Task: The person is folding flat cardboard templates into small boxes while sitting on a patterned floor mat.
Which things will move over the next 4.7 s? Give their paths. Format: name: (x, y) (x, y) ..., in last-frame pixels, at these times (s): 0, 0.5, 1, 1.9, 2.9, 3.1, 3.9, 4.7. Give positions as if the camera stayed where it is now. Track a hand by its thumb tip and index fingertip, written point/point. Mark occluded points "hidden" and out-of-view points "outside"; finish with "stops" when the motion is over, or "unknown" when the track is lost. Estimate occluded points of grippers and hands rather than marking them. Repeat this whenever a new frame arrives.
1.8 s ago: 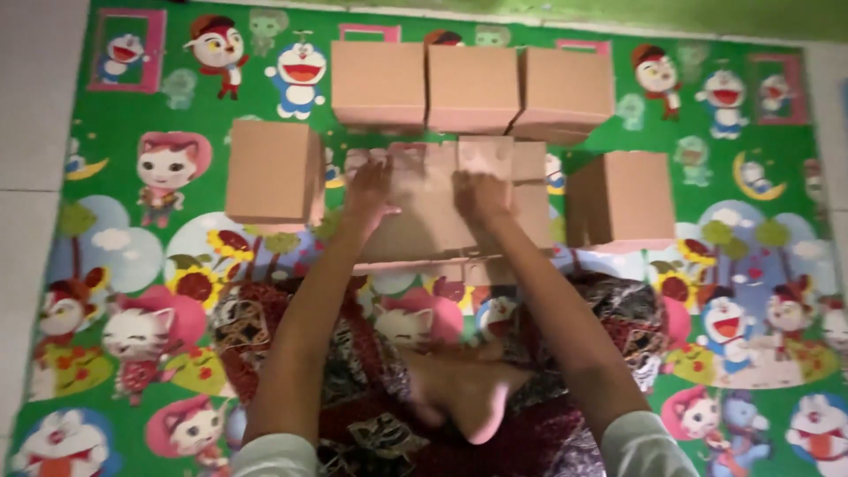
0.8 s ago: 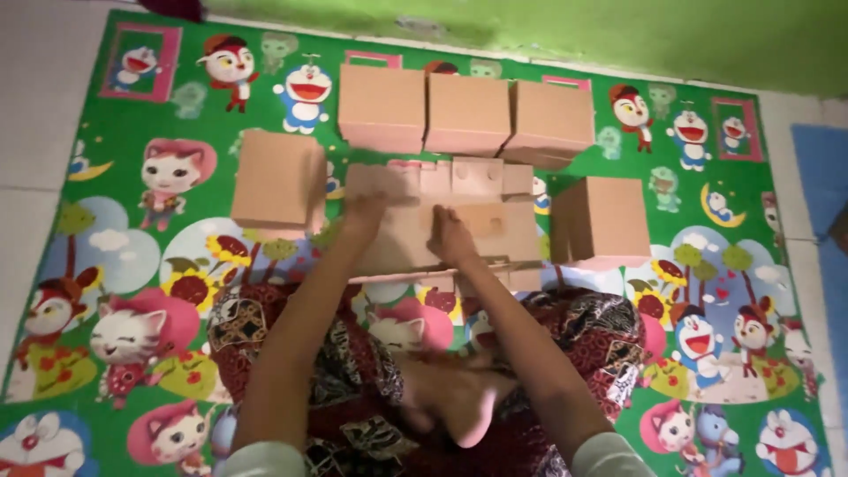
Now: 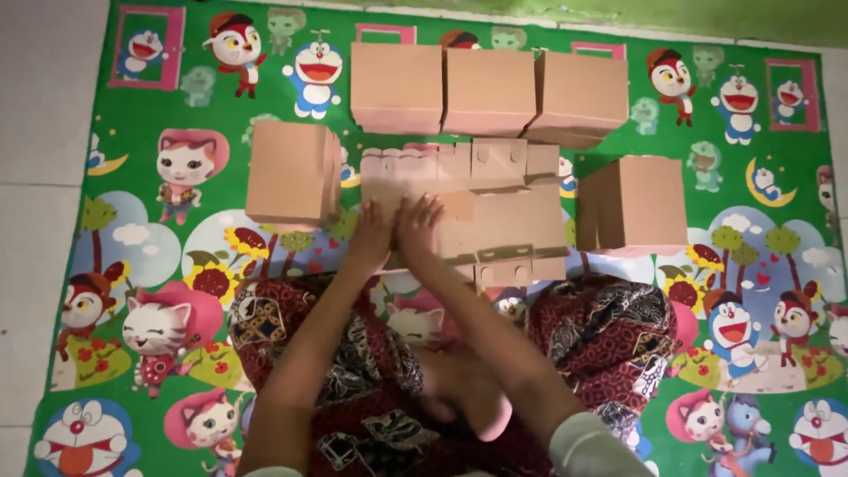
brown cardboard box template: (457, 225) (452, 219) (461, 232) (469, 230) (470, 316) (460, 322) (467, 324) (513, 272)
left hand: (389, 240)/(393, 209) (410, 234)/(409, 201) outside (558, 258)/(558, 251) (513, 372)/(512, 364) (514, 369)/(503, 360) (517, 370)/(508, 361) (600, 363)/(613, 376)
right hand: (408, 211)/(408, 193) (404, 233)/(396, 200) (458, 303)/(457, 274) (521, 270)/(532, 264) (521, 345)/(528, 342) (526, 356)/(525, 347) (527, 372)/(529, 368) (589, 361)/(609, 349)

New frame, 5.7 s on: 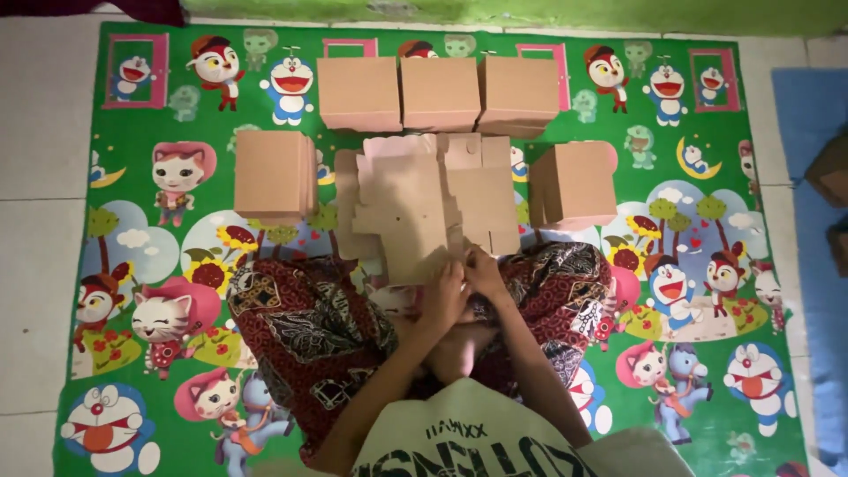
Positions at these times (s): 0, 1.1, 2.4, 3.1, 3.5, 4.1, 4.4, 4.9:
brown cardboard box template: (404, 212) (398, 218) (403, 218) (403, 216) (399, 212) (406, 235) stops
left hand: (467, 286)/(459, 275) (448, 277)/(444, 275) (455, 279)/(445, 271) (448, 218)/(425, 202) (435, 238)/(436, 223) (441, 256)/(440, 249) (444, 258)/(442, 252) (444, 260)/(443, 255)
right hand: (456, 266)/(464, 257) (451, 274)/(457, 271) (446, 281)/(452, 275) (446, 262)/(450, 261) (449, 253)/(446, 255) (444, 261)/(445, 269) stops

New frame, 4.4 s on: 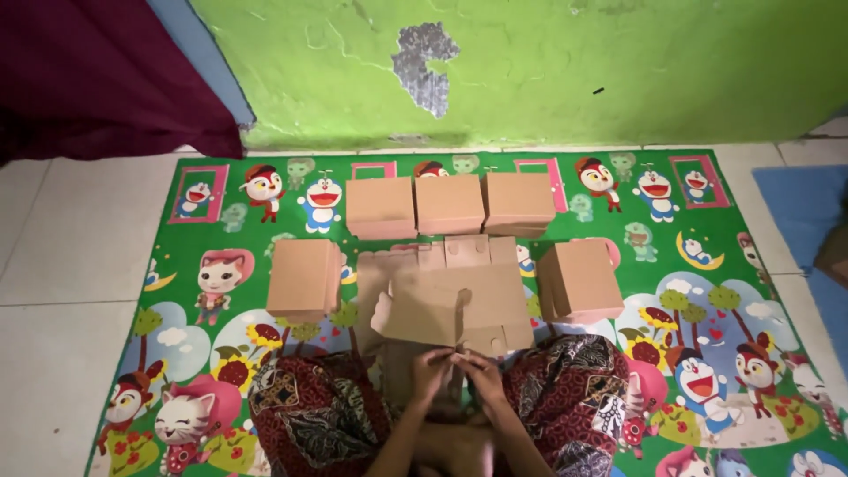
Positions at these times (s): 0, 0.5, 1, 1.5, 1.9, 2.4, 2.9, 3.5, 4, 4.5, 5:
brown cardboard box template: (421, 331) (421, 335) (422, 333) (426, 332) (420, 339) (424, 337) (424, 335) (413, 337) (414, 343) (407, 347) (408, 349)
left hand: (455, 357)/(453, 351) (455, 359)/(453, 355) (462, 359)/(454, 351) (455, 360)/(458, 363) (456, 358)/(459, 362) (464, 373)/(459, 371) (448, 344)/(442, 343) (459, 323)/(454, 314) (447, 339)/(446, 333) (450, 340)/(443, 335) (448, 339)/(438, 333)
right hand: (457, 361)/(457, 361) (456, 363)/(456, 364) (463, 365)/(460, 360) (457, 369)/(458, 366) (454, 364)/(467, 329) (453, 332)/(468, 303) (471, 329)/(483, 314) (468, 337)/(467, 329) (464, 329)/(464, 326) (454, 333)/(454, 330) (456, 338)/(456, 333)

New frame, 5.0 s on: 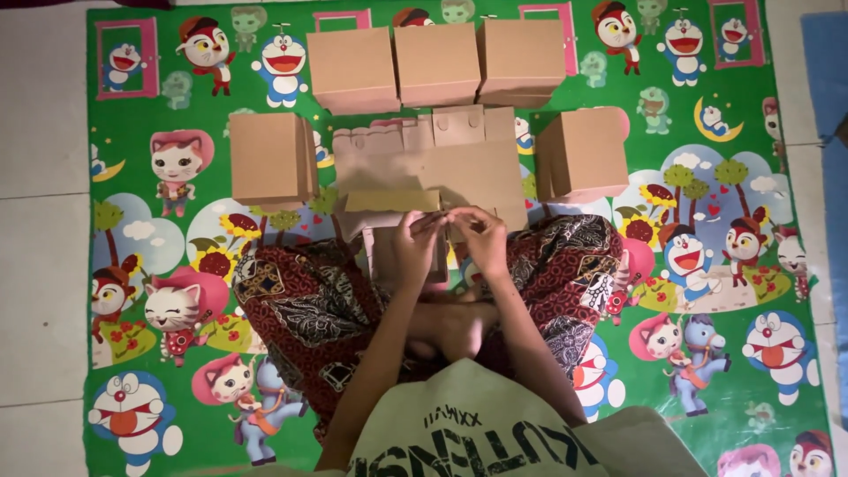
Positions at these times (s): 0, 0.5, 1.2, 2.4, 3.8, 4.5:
brown cardboard box template: (398, 231) (397, 222) (398, 206) (423, 197) (411, 192) (413, 194)
left hand: (441, 219)/(430, 213) (444, 212)/(437, 209) (445, 199)/(440, 197) (411, 236)/(405, 244) (432, 224)/(430, 229) (440, 220)/(445, 213)
right hand: (450, 219)/(450, 213) (449, 229)/(435, 221) (444, 221)/(450, 181) (435, 256)/(437, 263) (454, 226)/(460, 224) (448, 225)/(454, 224)

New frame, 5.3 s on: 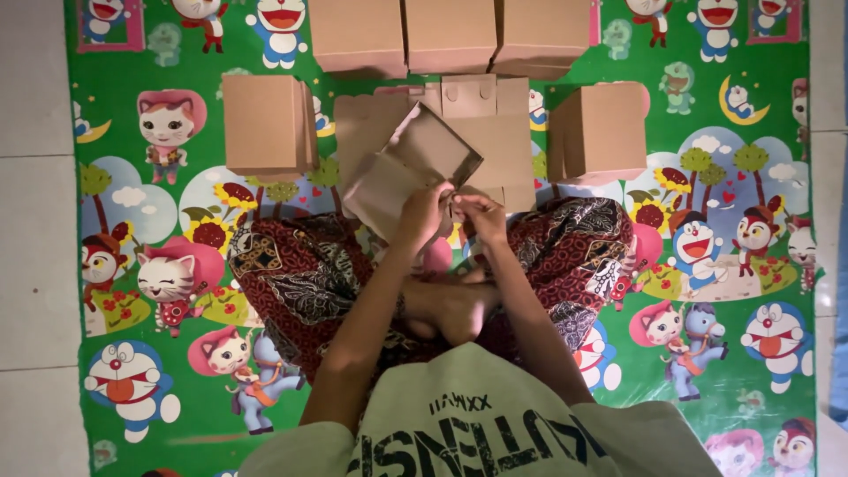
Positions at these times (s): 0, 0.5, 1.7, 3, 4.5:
brown cardboard box template: (413, 172) (419, 163) (423, 159) (434, 165) (439, 175)
left hand: (444, 202)/(453, 187) (446, 207)/(452, 186) (449, 192)/(447, 201) (418, 232)/(416, 226) (444, 248)/(445, 230)
right hand: (454, 200)/(460, 196) (451, 198)/(454, 192) (481, 189)/(486, 189) (439, 234)/(449, 228) (452, 245)/(454, 242)

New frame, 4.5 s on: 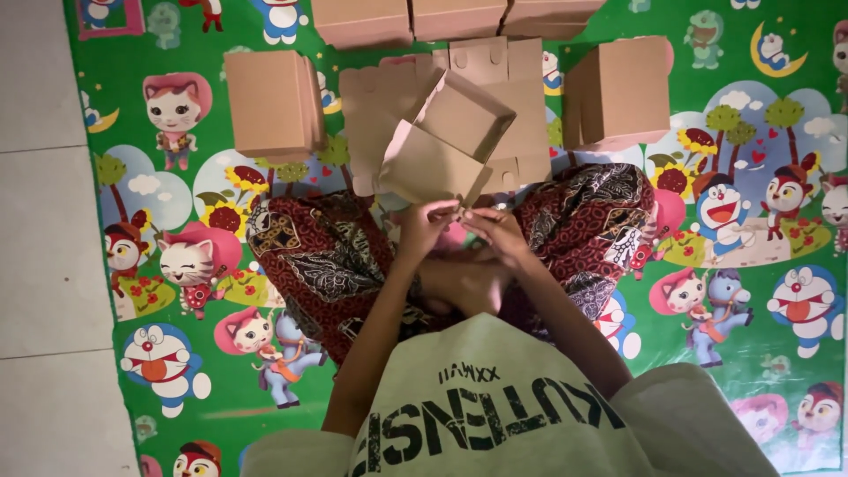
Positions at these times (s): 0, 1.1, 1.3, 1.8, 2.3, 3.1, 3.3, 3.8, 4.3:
brown cardboard box template: (448, 142) (442, 137) (438, 132) (447, 133) (438, 138) (456, 162) (457, 156) (451, 159) (453, 171)
left hand: (456, 217)/(456, 199) (432, 212)/(428, 212) (429, 204)/(424, 201) (402, 158)/(358, 142) (376, 119)/(370, 137) (416, 184)/(406, 150) (408, 188)/(402, 155) (423, 173)/(414, 177) (423, 202)/(400, 195)
right hand: (463, 214)/(466, 211) (506, 167)/(515, 160) (515, 153)/(515, 127) (478, 195)/(479, 189) (476, 97)/(477, 89) (511, 156)/(496, 130) (512, 157)/(504, 140) (494, 153)/(500, 148) (487, 185)/(504, 161)

